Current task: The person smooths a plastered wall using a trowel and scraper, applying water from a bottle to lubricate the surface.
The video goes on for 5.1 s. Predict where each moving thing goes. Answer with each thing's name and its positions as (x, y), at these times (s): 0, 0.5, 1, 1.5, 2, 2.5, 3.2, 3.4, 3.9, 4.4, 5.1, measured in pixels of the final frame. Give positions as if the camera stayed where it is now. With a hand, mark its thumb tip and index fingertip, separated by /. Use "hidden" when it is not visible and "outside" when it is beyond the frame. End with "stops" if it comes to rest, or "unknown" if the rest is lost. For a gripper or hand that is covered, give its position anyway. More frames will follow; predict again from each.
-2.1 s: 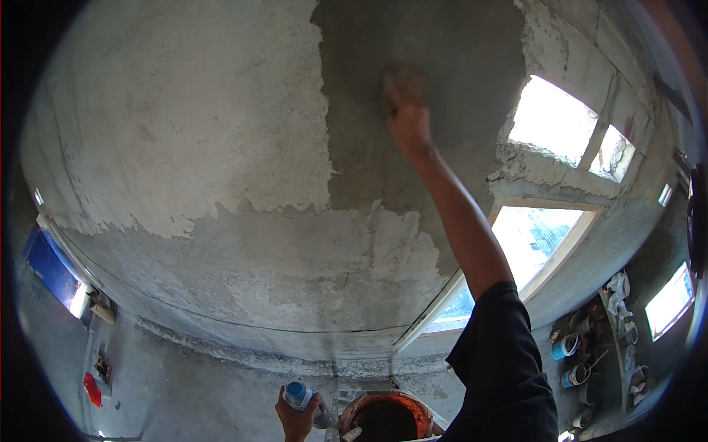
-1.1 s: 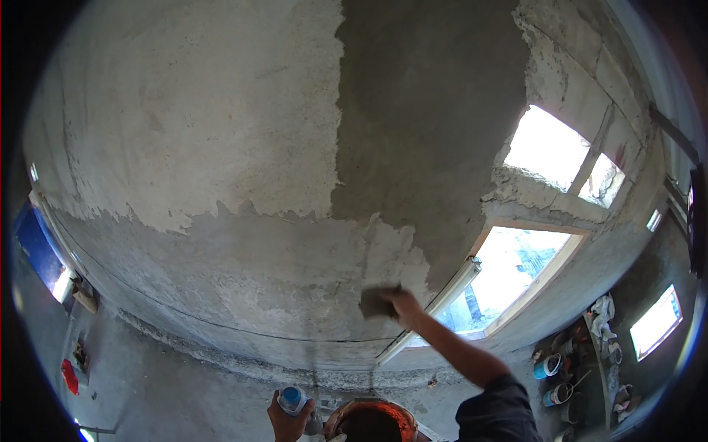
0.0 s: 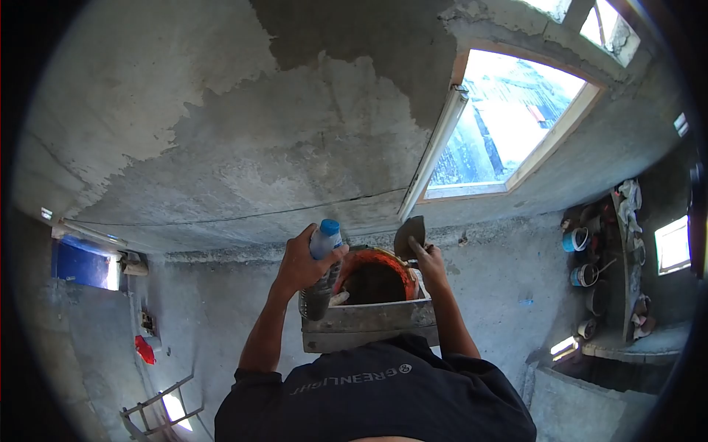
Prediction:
clear plastic water bottle with blue cap: (322, 269) (330, 270) (326, 270) (306, 263) (281, 254) stops
flat brown smoothing scraper: (409, 238) (416, 248) (437, 238) (416, 200) outside outside outside outside outside outside outside
left hand: (346, 250)/(328, 244) (352, 251)/(334, 246) (347, 251)/(329, 247) (323, 247)/(310, 240) (295, 238)/(282, 235) (290, 237)/(278, 235) (291, 240)/(279, 237) (291, 238)/(279, 237) (289, 240)/(271, 229) (285, 244)/(266, 230) (289, 244)/(277, 242)
right hand: (410, 240)/(405, 243) (418, 247)/(416, 240) (437, 239)/(435, 230) (411, 204)/(415, 197) outside outside outside outside outside outside outside

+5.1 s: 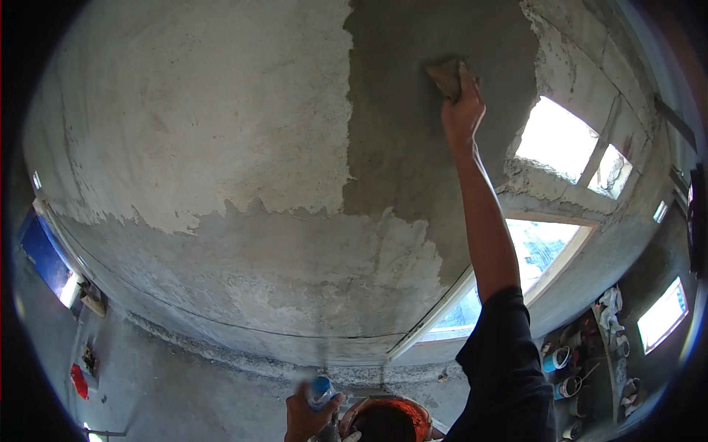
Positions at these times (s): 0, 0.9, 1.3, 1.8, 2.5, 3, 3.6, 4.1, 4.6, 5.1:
clear plastic water bottle with blue cap: (322, 404) (327, 409) (331, 409) (332, 408) (359, 424) (371, 419) (398, 403) (368, 396) (356, 390) (365, 390)
flat brown smoothing scraper: (447, 78) (368, 150) (371, 194) (382, 208) (421, 388) (438, 386) (450, 373) (510, 161) (484, 153) (487, 136)
left hand: (340, 396)/(321, 391) (345, 400)/(328, 392) (349, 400)/(332, 392) (351, 396)/(332, 392) (407, 406)/(380, 392) (413, 404)/(393, 403) (428, 388)/(414, 378) (372, 386)/(359, 371) (359, 379)/(344, 367) (371, 377)/(356, 369)
right hand: (446, 94)/(456, 64) (367, 160)/(359, 133) (375, 200)/(359, 182) (378, 222)/(372, 194) (417, 389)/(417, 379) (436, 386)/(431, 381) (447, 369)/(441, 364) (508, 161)/(516, 145) (485, 162)/(490, 138) (484, 149)/(500, 123)

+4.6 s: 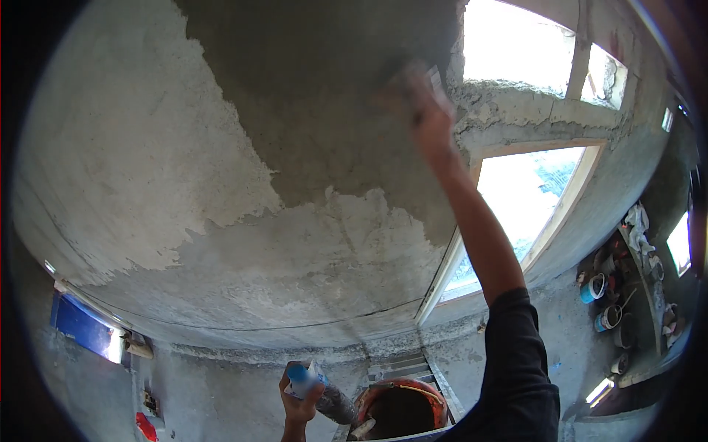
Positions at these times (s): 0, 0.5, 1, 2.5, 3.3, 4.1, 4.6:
clear plastic water bottle with blue cap: (321, 394) (329, 394) hidden (357, 352) (371, 356) stops
flat brown smoothing scraper: (407, 91) (402, 69) (427, 38) (418, 48) (422, 65) (390, 125) (409, 96)
right hand: (417, 101)/(404, 70) (409, 86)/(409, 46) (426, 52)/(438, 17) (430, 71)/(425, 30) (431, 87)/(425, 50) (406, 134)/(386, 107) (433, 104)/(410, 68)

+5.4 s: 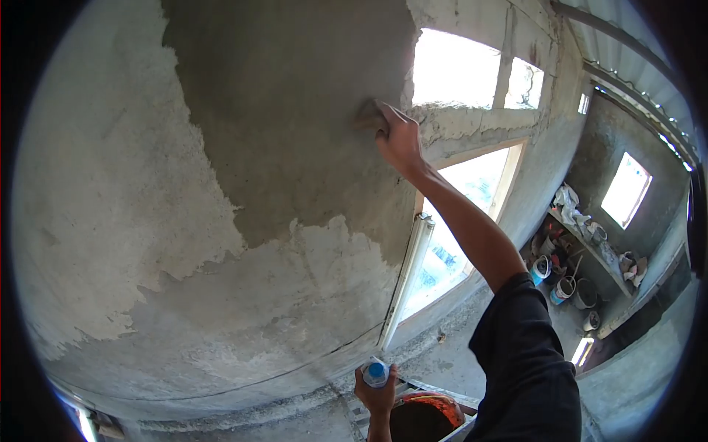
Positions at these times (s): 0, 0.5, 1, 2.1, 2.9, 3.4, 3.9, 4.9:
flat brown smoothing scraper: (372, 116) (401, 108) (350, 162) (334, 154) (352, 94) (354, 104) (340, 119) (332, 169)
right hand: (388, 121)/(379, 89) (405, 120)/(397, 90) (366, 171)/(346, 143) (351, 171)/(338, 134) (361, 119)/(362, 84) (356, 132)/(360, 93) (352, 142)/(353, 107) (349, 180)/(335, 154)

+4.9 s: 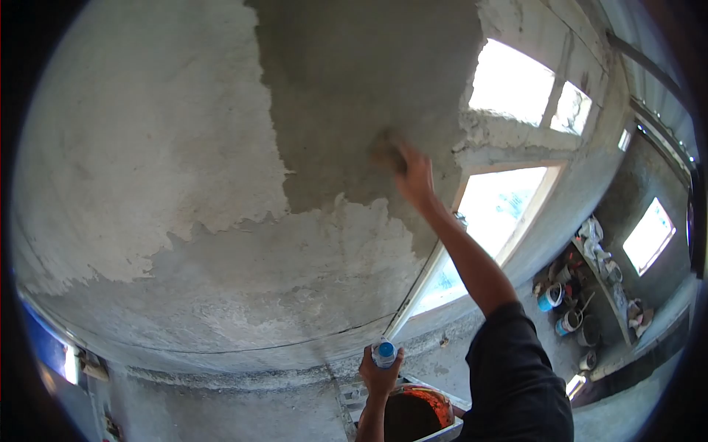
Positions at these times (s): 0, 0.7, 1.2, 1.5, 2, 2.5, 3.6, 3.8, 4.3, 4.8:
clear plastic water bottle with blue cap: (383, 359) (406, 364) (418, 392) (437, 400) (418, 402) (405, 398) (338, 421) (345, 433) (363, 440) outside
flat brown smoothing scraper: (388, 152) (447, 376) (428, 370) (441, 377) (460, 370) (446, 376) (450, 367) (450, 372) (440, 371) (432, 378)
left hand: (401, 351)/(381, 348) (425, 368)/(393, 347) (415, 388)/(395, 368) (448, 399)/(428, 377) (441, 400)/(422, 377) (415, 404)/(407, 382) (359, 410)/(334, 410) (363, 424)/(338, 420) (387, 432)/(357, 428) (392, 438)/(361, 431)
right hand: (402, 166)/(393, 139) (443, 372)/(437, 367) (417, 378)/(414, 368) (423, 378)/(417, 372) (458, 368)/(454, 361) (446, 374)/(441, 367) (447, 365)/(444, 361) (445, 371)/(445, 366) (434, 371)/(430, 367) (428, 378)/(426, 372)

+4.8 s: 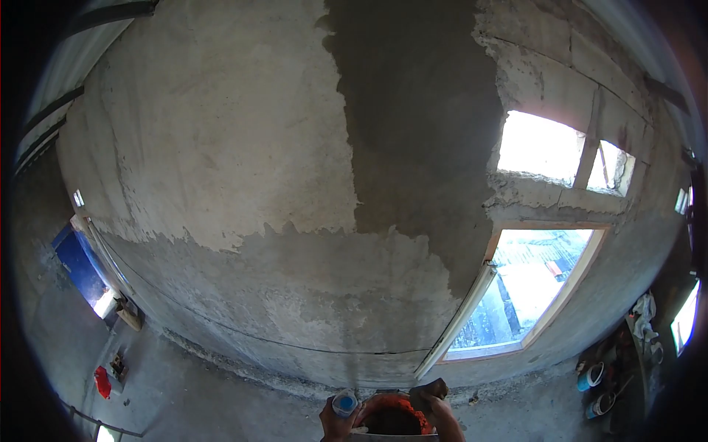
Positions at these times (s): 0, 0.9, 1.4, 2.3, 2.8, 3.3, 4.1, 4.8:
flat brown smoothing scraper: (428, 394) (430, 397) (433, 395) (436, 396) (431, 306) (389, 198) (414, 166) (411, 201)
right hand: (424, 392)/(425, 389) (426, 395)/(426, 390) (428, 393)/(432, 386) (433, 392)/(430, 389) (430, 304)/(435, 298) (393, 204)/(390, 184) (415, 175)/(420, 153) (408, 218)/(401, 198)

